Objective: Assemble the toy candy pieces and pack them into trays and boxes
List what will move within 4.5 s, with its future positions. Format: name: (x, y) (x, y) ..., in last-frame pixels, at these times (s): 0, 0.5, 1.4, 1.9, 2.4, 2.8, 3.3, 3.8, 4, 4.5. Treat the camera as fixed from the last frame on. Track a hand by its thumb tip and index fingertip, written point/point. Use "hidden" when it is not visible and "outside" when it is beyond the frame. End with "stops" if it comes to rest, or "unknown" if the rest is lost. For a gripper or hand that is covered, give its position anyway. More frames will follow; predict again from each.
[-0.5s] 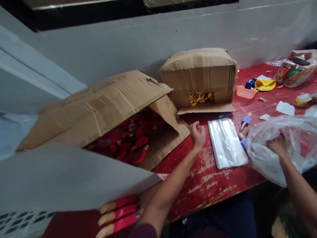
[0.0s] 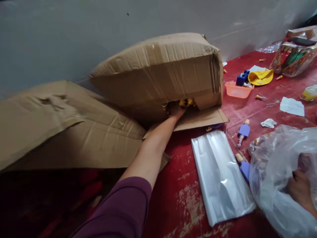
yellow popsicle-shaped toy: hidden hidden (186, 147) (182, 237) outside hidden hidden hidden hidden hidden
yellow popsicle-shaped toy: hidden hidden (189, 158) (183, 190) (176, 233) stops
yellow popsicle-shaped toy: hidden hidden hidden (175, 204) (162, 213) stops
left hand: (186, 107)/(177, 102) (186, 114)/(184, 106) (193, 156)/(190, 152) (188, 228)/(184, 212) outside unknown
right hand: (284, 172)/(284, 175) (285, 172)/(286, 175) (286, 168)/(281, 164) unknown

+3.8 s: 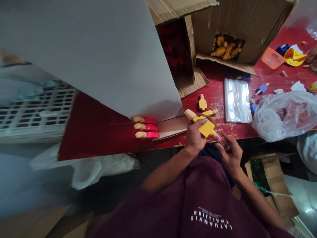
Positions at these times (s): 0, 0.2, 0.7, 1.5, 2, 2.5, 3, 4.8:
yellow popsicle-shaped toy: (205, 126) (205, 128) (203, 130) (221, 121) stops
yellow popsicle-shaped toy: (209, 113) (209, 113) (209, 113) (207, 122) (215, 126) (216, 131) (213, 130) (211, 122)
small clear candy tube: (220, 139) (218, 141) (213, 144) (224, 132) stops
small clear candy tube: hidden hidden hidden (230, 143) (226, 137) (224, 143) (222, 142) (207, 134)
left hand: (208, 120)/(205, 116) (207, 121)/(204, 118) (205, 125)/(203, 122) (211, 122)/(208, 117) (219, 119)/(215, 117) (222, 125)/(216, 124) (218, 122)/(212, 121) (208, 114)/(204, 111)
right hand: (217, 142)/(220, 137) (217, 143)/(218, 140) (214, 147)/(214, 143) (235, 138)/(233, 137) (227, 140)/(226, 134) (221, 147)/(224, 141) (218, 144)/(221, 138) (288, 114)/(284, 113)

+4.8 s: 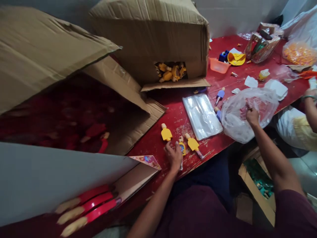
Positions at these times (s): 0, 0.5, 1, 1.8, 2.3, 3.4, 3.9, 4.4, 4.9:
yellow popsicle-shaped toy: (166, 134) (168, 128) (162, 140) (126, 211) (137, 205) (153, 190) (79, 211) (80, 200) (100, 172)
small clear candy tube: hidden hidden (235, 130) (177, 187) (181, 186) hidden hidden hidden hidden
left hand: (176, 141)/(171, 139) (172, 128)/(166, 128) unknown

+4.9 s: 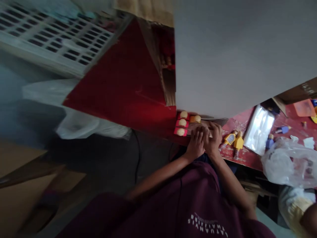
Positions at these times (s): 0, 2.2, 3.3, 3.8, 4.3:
yellow popsicle-shaped toy: (239, 142) (239, 142) (245, 147) (218, 146) (218, 139)
yellow popsicle-shaped toy: (230, 139) (214, 125) (221, 126) stops
right hand: (210, 129)/(211, 124) (218, 131)/(221, 126) (241, 150)/(245, 146) (219, 150)/(219, 144) (220, 142)/(218, 135)

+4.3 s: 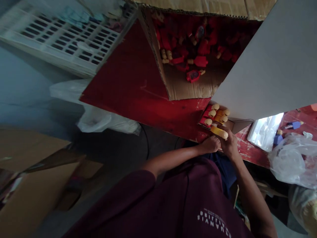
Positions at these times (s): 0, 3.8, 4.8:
yellow popsicle-shaped toy: (218, 132) (213, 127) (213, 127)
red popsicle-shaped toy: hidden (253, 164) (249, 156)
small clear candy tube: hidden outside (250, 167)
left hand: (220, 144)/(220, 143) (263, 165)/(253, 157) (258, 148)/(247, 143)
right hand: (220, 135)/(218, 128) (316, 174)/(315, 171) (242, 170)/(261, 170)

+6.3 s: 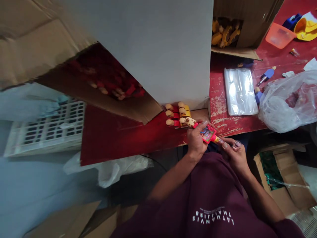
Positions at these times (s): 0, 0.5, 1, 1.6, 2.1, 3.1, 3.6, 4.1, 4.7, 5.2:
red popsicle-shaped toy: (206, 133) (207, 133) (208, 135) (206, 132) (208, 132) (207, 131) (204, 131) (214, 125) (210, 114) (197, 114)
small clear candy tube: (221, 143) (222, 141) (224, 145) (220, 141) (221, 142) (217, 147) (212, 146) (216, 143) hidden hidden
small clear candy tube: (237, 145) (236, 149) (234, 157) (237, 145) (236, 151) (230, 146) (225, 147) (227, 150) (222, 121) (206, 120)
left hand: (208, 122)/(204, 123) (208, 123)/(203, 124) (209, 125)/(205, 125) (207, 122)/(204, 125) (210, 122)/(204, 122) (211, 123)/(208, 122) (211, 124)/(208, 122) (216, 128)/(214, 126) (204, 132)/(202, 122) (205, 134)/(203, 122)
right hand: (221, 144)/(218, 141) (224, 143)/(222, 139) (223, 149)/(222, 142) (222, 143)/(219, 140) (223, 144)/(221, 140) (220, 144)/(217, 148) (215, 147)/(211, 149) (214, 148)/(214, 145) (209, 119)/(212, 112) (201, 117)/(197, 110)

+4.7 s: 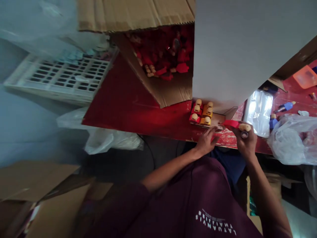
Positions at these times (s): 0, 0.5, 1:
red popsicle-shaped toy: (235, 124) (220, 119) (217, 111)
small clear candy tube: (244, 135) (226, 128) (222, 119)
right hand: (233, 129)/(236, 123) (223, 123)/(221, 116) (217, 114)/(220, 110)

